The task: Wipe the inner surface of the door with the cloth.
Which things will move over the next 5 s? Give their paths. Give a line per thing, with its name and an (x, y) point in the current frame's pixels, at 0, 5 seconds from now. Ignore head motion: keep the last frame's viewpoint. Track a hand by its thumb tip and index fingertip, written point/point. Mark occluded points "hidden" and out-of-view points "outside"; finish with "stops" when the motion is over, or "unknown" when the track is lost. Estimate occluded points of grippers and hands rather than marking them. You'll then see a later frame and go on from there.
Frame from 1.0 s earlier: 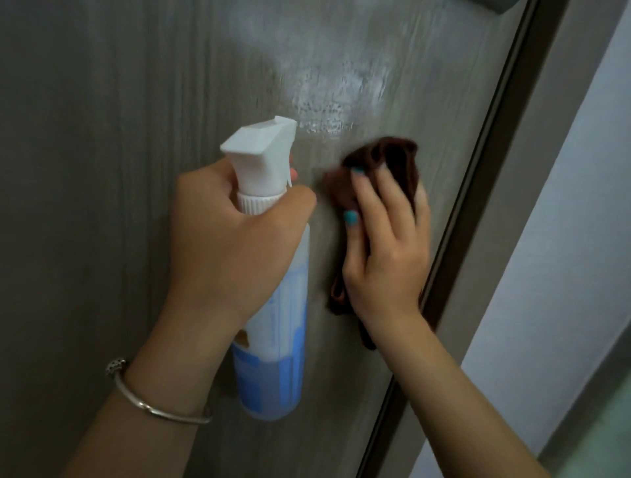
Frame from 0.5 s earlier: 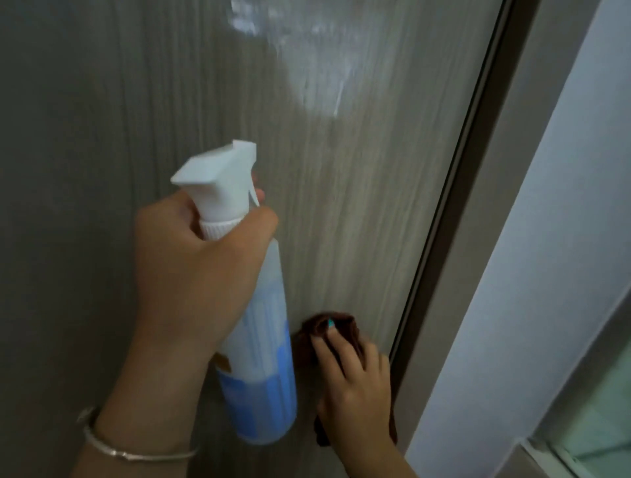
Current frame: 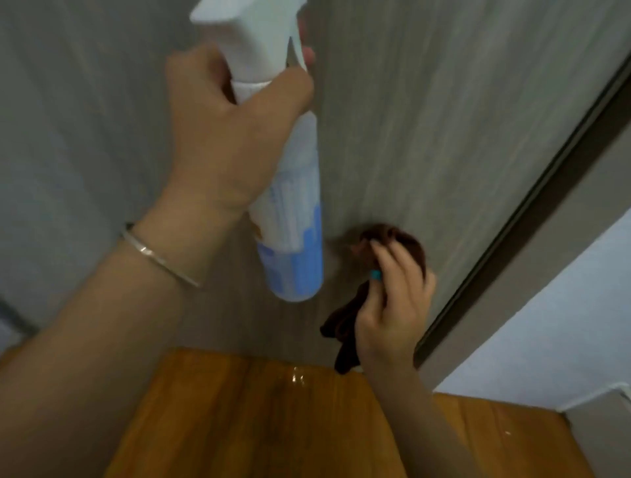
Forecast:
white and blue spray bottle: (281, 168) (242, 122)
brown cleaning cloth: (377, 276) (429, 307)
left hand: (301, 70)/(294, 54) outside
right hand: (387, 274)/(382, 245) (425, 310)/(455, 279)

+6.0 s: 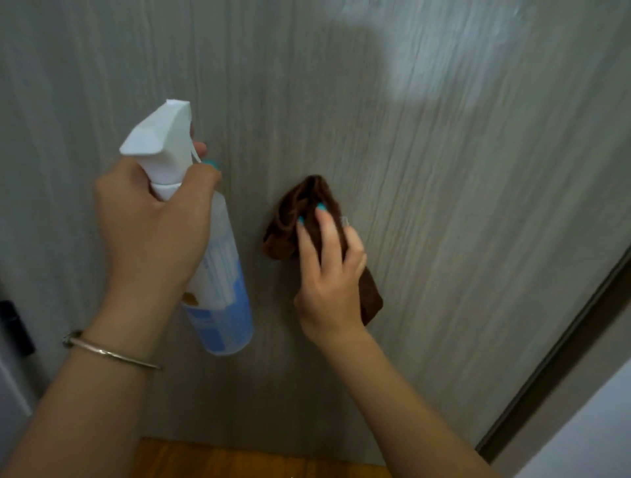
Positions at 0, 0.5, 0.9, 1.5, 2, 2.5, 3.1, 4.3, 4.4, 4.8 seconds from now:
white and blue spray bottle: (205, 241) (225, 246) (235, 255) (264, 278) (266, 312) (308, 159) hidden hidden hidden hidden
brown cleaning cloth: (314, 237) (321, 337) (363, 246) (339, 303) (358, 307) (390, 150) outside hidden hidden hidden
left hand: (207, 158)/(205, 134) (233, 161)/(239, 132) (245, 167)/(245, 152) (279, 208)/(283, 191) (283, 254)/(286, 235) (335, 72)/(320, 72) unknown
right hand: (323, 250)/(306, 220) (347, 351)/(316, 318) (389, 266)/(373, 234) (359, 313)/(343, 286) (385, 324)/(365, 292) (426, 182)/(412, 132) outside unknown

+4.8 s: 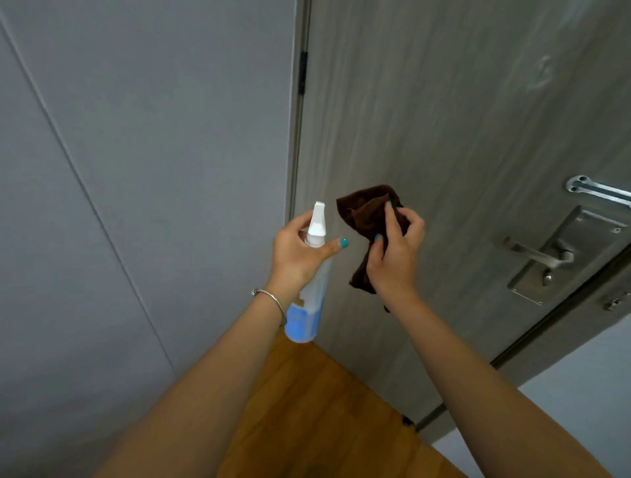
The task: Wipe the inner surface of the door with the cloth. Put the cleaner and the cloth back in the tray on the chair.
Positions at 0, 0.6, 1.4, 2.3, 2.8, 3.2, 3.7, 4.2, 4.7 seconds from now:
white and blue spray bottle: (312, 279) (156, 371) outside hidden outside outside outside outside outside
brown cleaning cloth: (371, 223) (245, 292) outside outside outside outside outside outside outside
left hand: (345, 241)/(319, 213) (185, 324)/(151, 283) outside unknown
right hand: (382, 237)/(389, 205) (259, 310)/(267, 266) outside outside outside outside outside outside outside

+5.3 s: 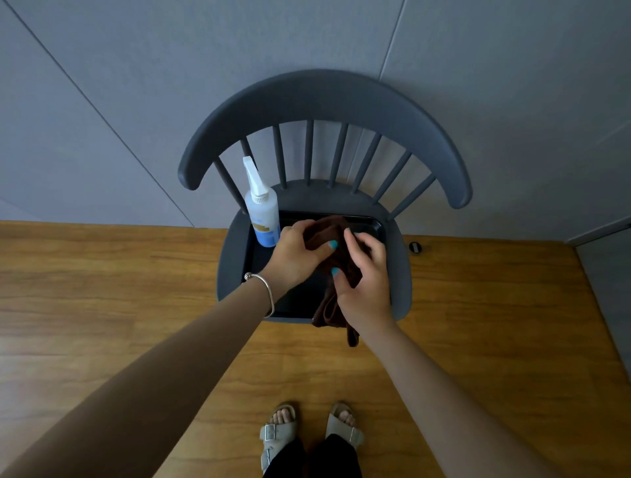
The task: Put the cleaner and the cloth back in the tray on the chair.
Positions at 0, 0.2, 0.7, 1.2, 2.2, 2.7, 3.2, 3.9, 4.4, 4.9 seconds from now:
brown cleaning cloth: (331, 260) (337, 271) (353, 275) (357, 272) (362, 263) (386, 230) (400, 247) (405, 252) (410, 238) (406, 243)
left hand: (333, 242)/(314, 219) (325, 243)/(326, 234) (327, 269)/(339, 238) (348, 246)/(348, 243) (352, 222)/(367, 209) (361, 209)/(373, 204) (381, 205)/(374, 211) (428, 190)/(441, 186) (342, 220)/(357, 218) (356, 182)/(369, 178)
right hand: (338, 268)/(346, 229) (357, 275)/(361, 231) (378, 258)/(370, 246) (367, 267)/(371, 240) (384, 228)/(389, 217) (412, 176)/(403, 188) (490, 127)/(480, 134) (417, 207)/(432, 196) (450, 189)/(459, 185) (472, 195)/(475, 197)

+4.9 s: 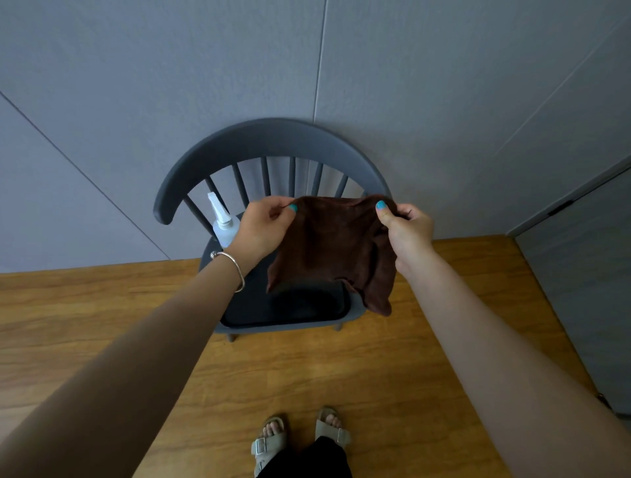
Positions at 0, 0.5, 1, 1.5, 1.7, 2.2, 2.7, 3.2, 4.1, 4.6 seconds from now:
brown cleaning cloth: (335, 246) (333, 243) (333, 246) (315, 250) (318, 250) (305, 251) (309, 262) (289, 258) (302, 230) (318, 228)
left hand: (291, 206)/(300, 202) (325, 226)/(323, 191) (334, 220)/(324, 189) (326, 223)/(331, 185) (319, 228)/(330, 181) (310, 209)/(304, 181) (303, 233)/(306, 189) (291, 221)/(295, 187) (227, 198)/(247, 177) (240, 191)/(261, 177)
right hand: (377, 206)/(380, 207) (357, 207)/(362, 203) (348, 209)/(351, 199) (333, 220)/(344, 196) (337, 207)/(338, 193) (332, 206)/(327, 198) (314, 217)/(333, 203) (305, 229)/(319, 212) (370, 203)/(362, 193) (378, 179)/(378, 179)

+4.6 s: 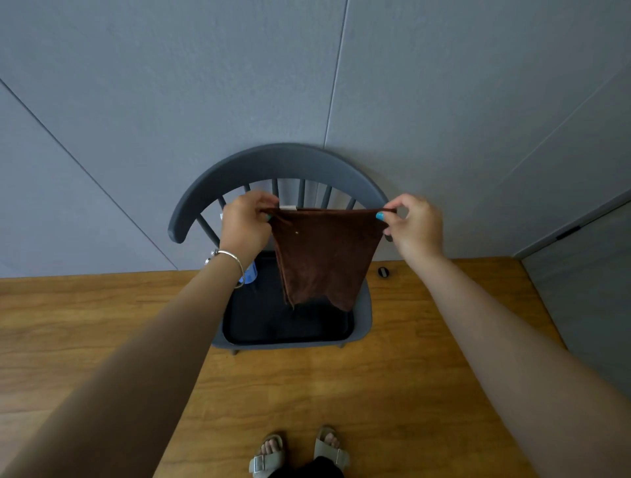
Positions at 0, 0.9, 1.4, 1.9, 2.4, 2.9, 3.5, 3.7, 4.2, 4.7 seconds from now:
brown cleaning cloth: (325, 254) (316, 328) (314, 318) (314, 320) (314, 322) (312, 319) (306, 312) (309, 317) (326, 306) (330, 299)
left hand: (252, 217)/(273, 204) (260, 333)/(277, 321) (269, 303)/(279, 291) (287, 300)/(281, 287) (288, 306)/(284, 298) (280, 308)/(279, 306) (270, 312)/(273, 305) (273, 327)/(276, 321) (301, 337)/(310, 327) (300, 315)/(313, 300)
right hand: (385, 210)/(385, 210) (365, 326)/(365, 326) (347, 294)/(349, 294) (335, 297)/(339, 287) (335, 303)/(337, 296) (344, 304)/(345, 296) (347, 314)/(338, 299) (344, 309)/(335, 298) (342, 297)/(338, 291) (344, 295)/(341, 283)

